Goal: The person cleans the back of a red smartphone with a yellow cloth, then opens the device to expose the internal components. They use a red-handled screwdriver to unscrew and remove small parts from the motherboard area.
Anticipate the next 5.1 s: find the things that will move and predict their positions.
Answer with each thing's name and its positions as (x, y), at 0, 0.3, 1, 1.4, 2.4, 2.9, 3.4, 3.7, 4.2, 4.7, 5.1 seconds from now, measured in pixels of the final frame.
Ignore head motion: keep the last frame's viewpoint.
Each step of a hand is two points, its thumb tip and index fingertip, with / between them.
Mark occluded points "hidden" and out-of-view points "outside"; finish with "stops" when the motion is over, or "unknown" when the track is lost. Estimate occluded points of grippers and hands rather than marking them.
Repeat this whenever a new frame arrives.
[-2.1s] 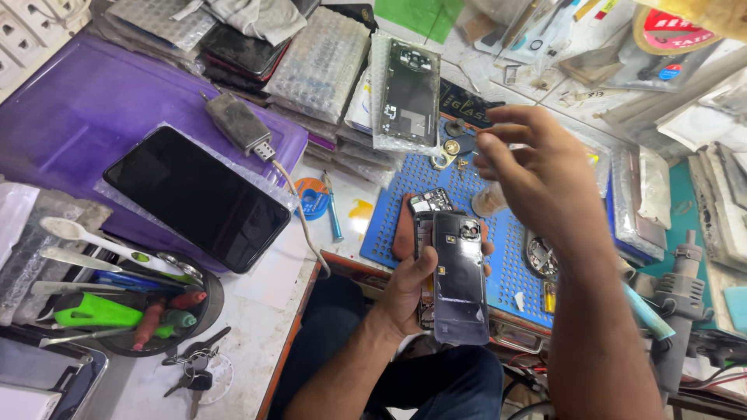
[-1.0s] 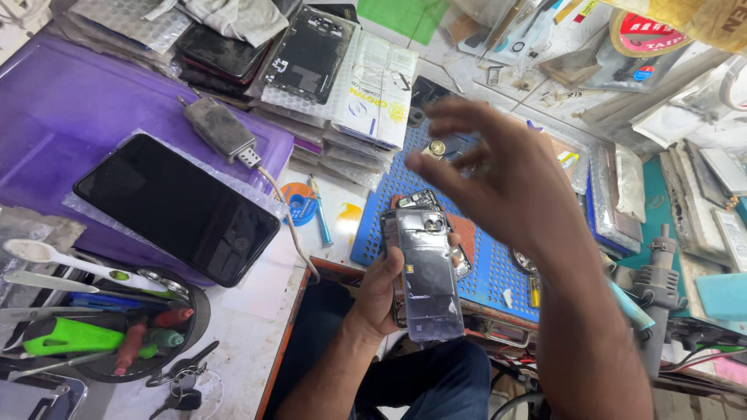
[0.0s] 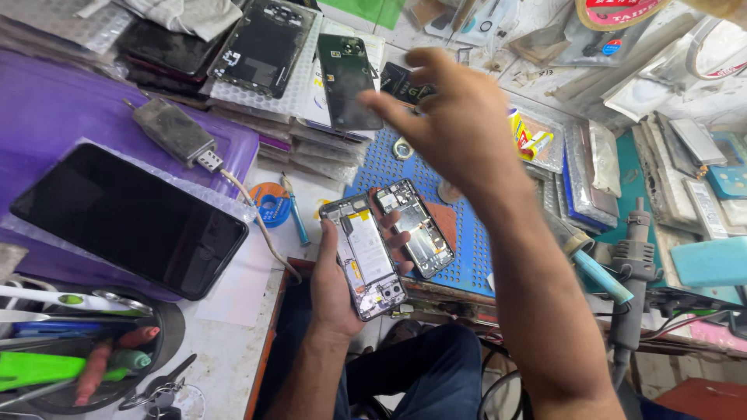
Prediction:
opened smartphone with white battery: (363, 257) (370, 254) (368, 258) (363, 255) (362, 253) (367, 252) (374, 254) (375, 255) (378, 255) (377, 255) (379, 261)
white squeeze bottle with purple tip: (449, 191) (475, 176) (218, 355) outside hidden hidden hidden hidden hidden hidden hidden
black phone midframe: (414, 228) (414, 228) (414, 228) (414, 228) (425, 219) (458, 194) (467, 213) (456, 198) (446, 200) (437, 178) (437, 178)
reddish-brown rubber pad: (441, 222) (441, 222) (441, 222) (441, 222) (441, 222) (441, 222) (406, 229) (418, 235) stops
left hand: (322, 222)/(374, 200) (334, 219)/(383, 201) (340, 233)/(371, 212) (332, 223)/(369, 206) (330, 221)/(374, 202) (339, 220)/(378, 205) (341, 225)/(388, 209) (343, 224)/(385, 207) (350, 223)/(386, 205) (347, 224)/(383, 205) (345, 232)/(382, 209)
right hand: (370, 105)/(417, 63) (464, 186)/(518, 154) (220, 389)/(217, 314) outside (430, 254)/(461, 209) (461, 216)/(466, 192) (419, 227)/(419, 201) (440, 222)/(435, 204) (456, 227)/(459, 185) (427, 263)/(440, 211) (432, 279)/(428, 224)

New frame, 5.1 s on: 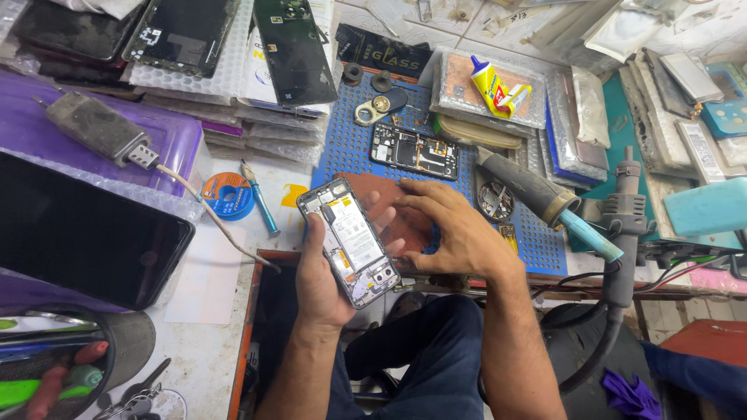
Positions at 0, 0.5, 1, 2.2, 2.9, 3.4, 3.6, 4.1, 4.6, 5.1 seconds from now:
opened smartphone with white battery: (349, 243) (385, 275) (387, 217) (371, 217) stops
reddish-brown rubber pad: (391, 212) (374, 196) stops
red-handled screwdriver: (90, 352) (90, 352) (90, 352) (90, 352) (90, 352) (90, 352) (90, 352) (90, 352) (90, 352) (70, 352)
left hand: (306, 217)/(348, 187) (340, 216)/(426, 232) (371, 261)/(318, 192) (369, 250)/(298, 181) (369, 256)/(285, 175) (318, 264)/(261, 212) (320, 240)/(289, 208) (285, 272)/(261, 226) (320, 282)/(256, 216) (332, 266)/(276, 204)
right hand: (409, 256)/(400, 199) (426, 220)/(410, 204) (441, 212)/(439, 202) (434, 261)/(439, 253) outside outside outside outside outside outside

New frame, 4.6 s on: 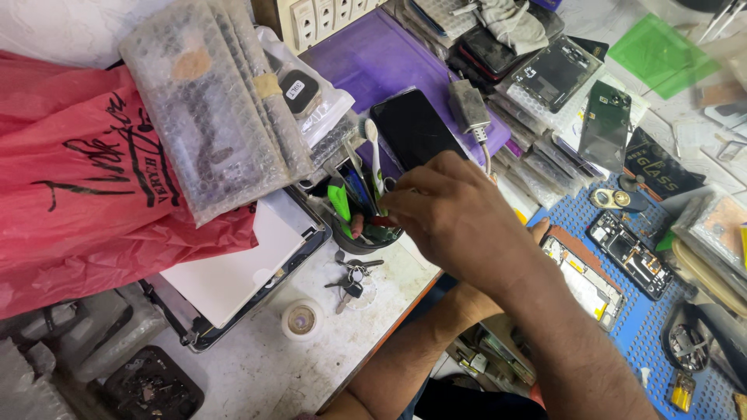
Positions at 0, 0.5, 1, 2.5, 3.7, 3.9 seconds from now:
red-handled screwdriver: (382, 220) (381, 219) (381, 218) (650, 324) (609, 290) (589, 286)
left hand: (547, 290)/(539, 221) (548, 290)/(538, 225) (554, 288)/(539, 224) (546, 278)/(540, 274) (555, 293)/(545, 250) (555, 291)/(545, 252)
right hand: (399, 219)/(380, 205) (378, 238)/(347, 230) (393, 218)/(404, 213) (611, 305)/(730, 334) (578, 286)/(653, 273) (558, 284)/(625, 264)

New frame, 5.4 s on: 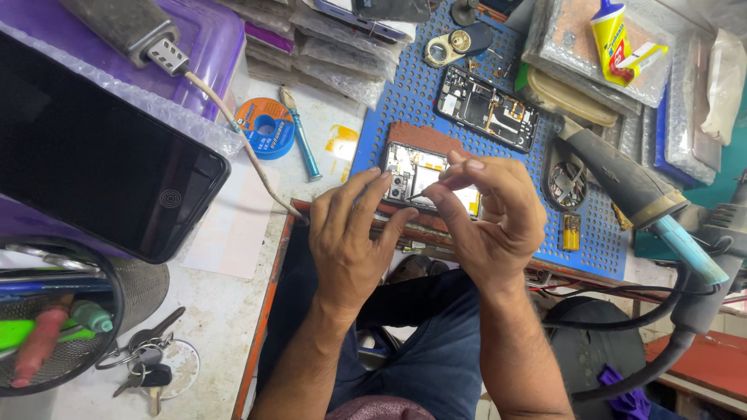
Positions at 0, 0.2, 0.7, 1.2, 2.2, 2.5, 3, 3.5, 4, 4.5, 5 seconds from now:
red-handled screwdriver: (444, 187) (435, 183) (441, 182) (445, 187) (453, 180) (456, 180) (453, 183) (463, 170) (460, 173) (455, 173) (447, 179)
left hand: (411, 210)/(385, 177) (410, 208)/(386, 177) (411, 210)/(386, 177) (411, 209)/(383, 176) (411, 211)/(384, 175) (411, 209)/(382, 174) (412, 208)/(382, 173) (411, 210)/(385, 176) (410, 211)/(402, 187) (410, 212)/(405, 188) (409, 213)/(406, 193)
right hand: (424, 193)/(470, 152) (421, 206)/(466, 163) (442, 195)/(477, 158) (419, 202)/(463, 158) (429, 197)/(482, 150) (430, 198)/(484, 154) (421, 206)/(484, 166) (445, 189)/(505, 141) (443, 192)/(502, 145) (430, 195)/(490, 151) (424, 193)/(479, 154)

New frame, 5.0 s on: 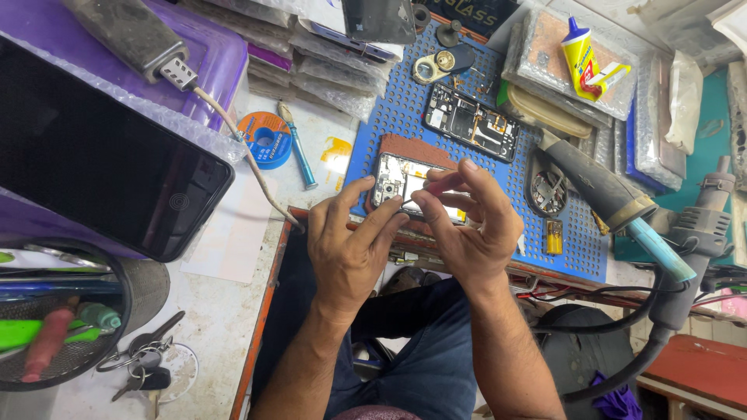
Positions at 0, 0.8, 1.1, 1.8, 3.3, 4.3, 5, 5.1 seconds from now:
red-handled screwdriver: (439, 186) (436, 185) (441, 183) (461, 178) (446, 170) (457, 162) (469, 163) (468, 168)
left hand: (403, 219)/(400, 199) (404, 218)/(399, 199) (405, 218)/(401, 197) (408, 217)/(396, 192) (384, 203)/(379, 193) (361, 208)/(358, 199) (363, 257)/(362, 252) (368, 253)/(362, 248)
right hand: (417, 200)/(467, 161) (419, 199)/(462, 157) (418, 198)/(469, 152) (446, 195)/(503, 154) (420, 183)/(474, 154) (434, 180)/(489, 141) (444, 175)/(490, 140) (440, 173)/(487, 139)

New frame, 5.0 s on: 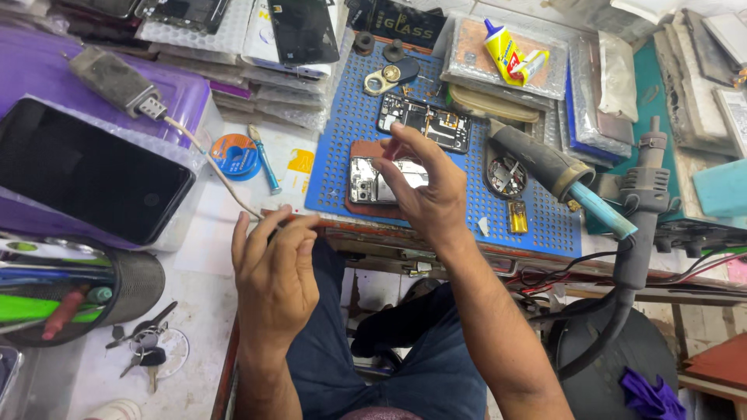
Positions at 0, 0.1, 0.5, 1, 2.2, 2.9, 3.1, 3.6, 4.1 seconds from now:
red-handled screwdriver: (390, 153) (389, 157) (396, 158) (408, 152) hidden hidden hidden hidden (385, 138)
left hand: (310, 239)/(310, 236) (315, 237)/(311, 234) (330, 221)/(321, 216) (625, 320)/(640, 304) (679, 263)/(672, 241) (663, 221)/(677, 223) (657, 222)/(667, 227) outside (326, 187)/(315, 186)
right hand: (376, 167)/(396, 131) (371, 166)/(392, 130) (378, 167)/(399, 124) (387, 165)/(419, 122) (374, 170)/(392, 147) (373, 168)/(384, 149) (373, 169)/(386, 149) (376, 168)/(389, 140) (370, 155)/(387, 115)

